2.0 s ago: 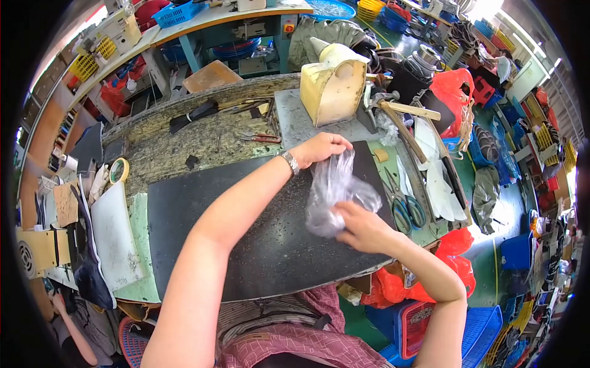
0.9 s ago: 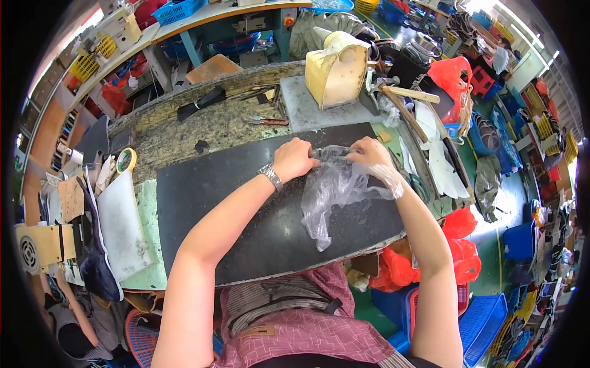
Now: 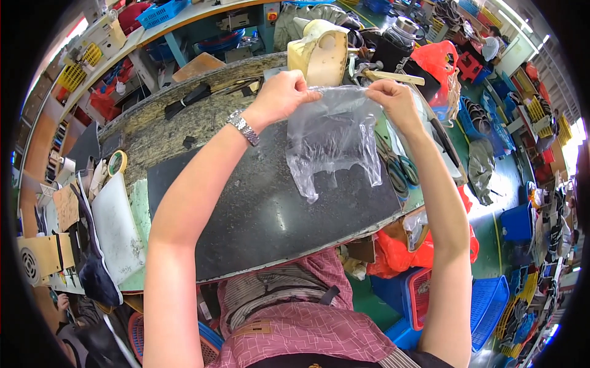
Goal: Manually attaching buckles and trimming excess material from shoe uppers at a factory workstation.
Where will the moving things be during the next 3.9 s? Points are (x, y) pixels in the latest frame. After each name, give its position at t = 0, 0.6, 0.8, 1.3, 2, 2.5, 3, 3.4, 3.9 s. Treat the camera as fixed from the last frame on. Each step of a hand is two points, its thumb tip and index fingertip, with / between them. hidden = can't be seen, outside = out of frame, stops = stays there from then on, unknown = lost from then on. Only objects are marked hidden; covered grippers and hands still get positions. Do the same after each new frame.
clear plastic bag: (333, 133) (339, 120) (340, 112) (330, 98) (308, 111) (312, 97) (311, 95) (308, 100) (364, 146)
left hand: (320, 98)/(300, 97) (335, 87)/(311, 86) (343, 71)/(322, 73) (330, 49)/(305, 55) (317, 96)/(310, 98) (322, 73)/(318, 74) (317, 70)/(313, 73) (310, 85)/(305, 87) (347, 178)/(359, 150)
right hand: (368, 93)/(369, 92) (383, 83)/(385, 83) (377, 68)/(376, 66) (375, 57)/(373, 60) (342, 124)/(340, 124) (330, 134)/(350, 79) (298, 130)/(293, 127) (306, 122)/(300, 127) (365, 168)/(358, 139)

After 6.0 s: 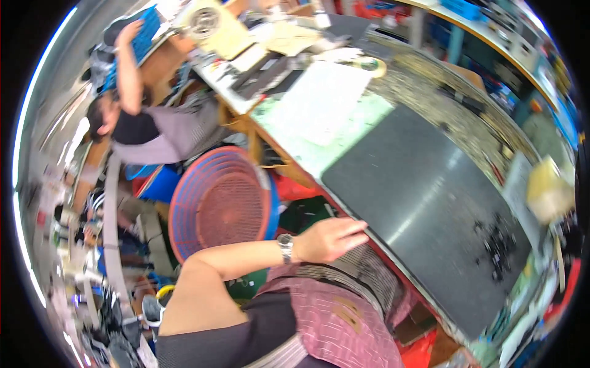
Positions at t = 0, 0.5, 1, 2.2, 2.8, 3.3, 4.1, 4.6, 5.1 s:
round blue plastic basket: (143, 35) (143, 35) (143, 35) (143, 35) (143, 35) (143, 35) (150, 205) (167, 187) (166, 188)
left hand: (349, 243)/(364, 235) (292, 233)/(296, 243) (296, 253)/(302, 260) (260, 288)/(260, 289) (174, 176)/(157, 163) (212, 187)/(197, 177) (181, 271)/(189, 269) (191, 276)/(195, 273) (180, 264)/(183, 258)
right hand: (454, 359)/(464, 356) (387, 288)/(392, 280) (365, 247)/(360, 237) (336, 221)/(331, 207) (272, 184)/(271, 177) (239, 161)/(240, 155) (247, 148)/(254, 139) (249, 154)/(256, 145) (239, 152)/(247, 146)

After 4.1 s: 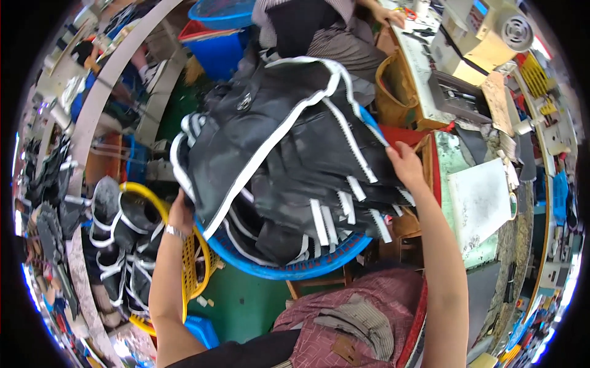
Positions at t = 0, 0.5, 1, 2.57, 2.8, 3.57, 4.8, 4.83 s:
round blue plastic basket: (290, 189) (292, 188) (289, 188) outside outside outside outside outside
stack of black shoe uppers with white trim: (254, 143) (254, 143) (254, 143) (254, 143) (254, 143) (254, 143) outside outside
left hand: (176, 191)/(186, 191) (181, 197)/(188, 193) (184, 187)/(191, 179) outside outside outside outside outside
right hand: (386, 148)/(395, 142) (367, 140)/(380, 138) (369, 136)/(379, 136) outside outside outside outside outside

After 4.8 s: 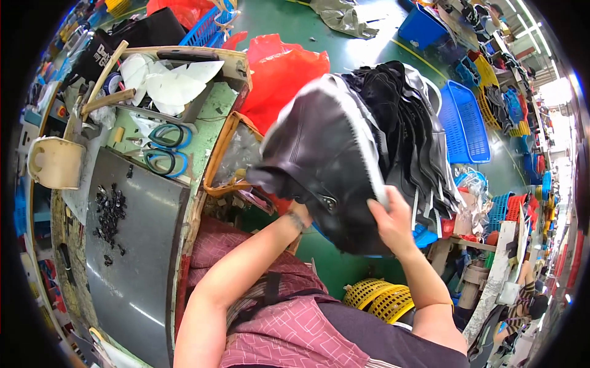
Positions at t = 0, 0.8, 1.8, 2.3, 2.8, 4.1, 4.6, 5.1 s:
stack of black shoe uppers with white trim: (324, 166) (333, 166) (106, 357) (176, 340) (208, 276) (217, 289) (236, 367) (236, 367)
stack of black fur-lined shoe uppers: (401, 124) (401, 124) (401, 124) (401, 124) (397, 144) (440, 157) hidden (201, 294)
left hand: (317, 186)/(328, 184) (338, 197)/(333, 185) (93, 316)/(69, 298) outside/(190, 364) (223, 319)/(223, 297) (234, 345)/(196, 308) unknown
right hand: (370, 203)/(373, 195) (354, 148)/(377, 121) unknown

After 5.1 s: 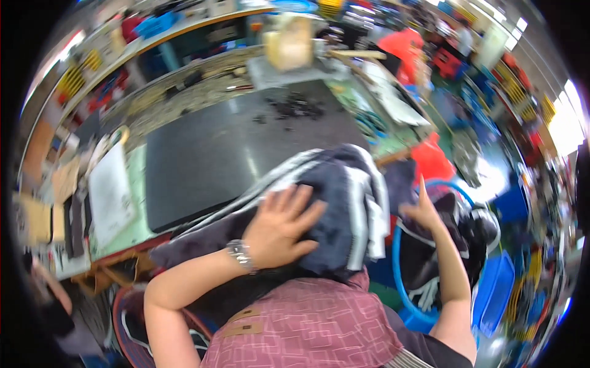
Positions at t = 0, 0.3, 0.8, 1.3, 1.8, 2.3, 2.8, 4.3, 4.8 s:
stack of black fur-lined shoe uppers: (300, 212) (279, 224) stops
single black fur-lined shoe upper: (402, 184) (428, 174) (160, 147) (102, 141) (186, 216) (192, 189) (240, 173) (238, 179) (238, 185)
left hand: (311, 244)/(321, 205) (330, 243)/(343, 211) (211, 211)/(125, 179) (83, 179)/(95, 154) (223, 228)/(216, 213) (136, 200)/(134, 190) (249, 177)/(245, 146) (245, 158)/(243, 157) (242, 155)/(242, 158)
right hand: (404, 206)/(418, 177) (446, 198)/(441, 181) (215, 154)/(196, 133) (80, 120)/(96, 114) (212, 181)/(204, 169) (251, 201)/(231, 198) (260, 126)/(261, 125) (250, 140)/(250, 143) (248, 155)/(240, 136)

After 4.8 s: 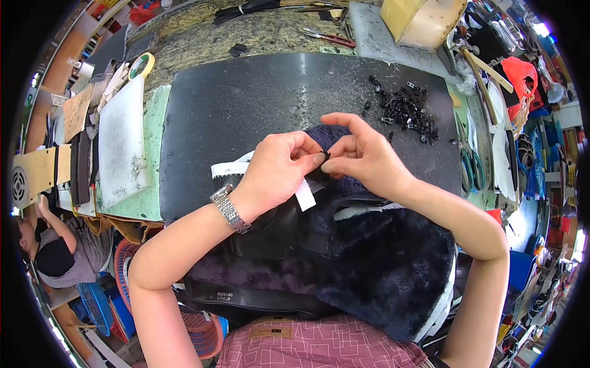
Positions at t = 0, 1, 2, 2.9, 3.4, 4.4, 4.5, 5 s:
single black fur-lined shoe upper: (300, 198) (299, 192) (276, 195) (276, 201) (278, 198) (273, 207) stops
left hand: (319, 158)/(317, 160) (317, 157)/(315, 157) (282, 143)/(288, 148) (298, 150)/(299, 157) (302, 155)/(301, 159) (303, 151)/(298, 162) (302, 154)/(296, 163) (296, 156)/(284, 163)
right hand: (329, 166)/(324, 124) (360, 175)/(360, 165) (316, 185)/(291, 120) (320, 193)/(307, 173) (319, 191)/(310, 182) (322, 182)/(311, 169) (325, 180)/(316, 169) (330, 186)/(311, 174)

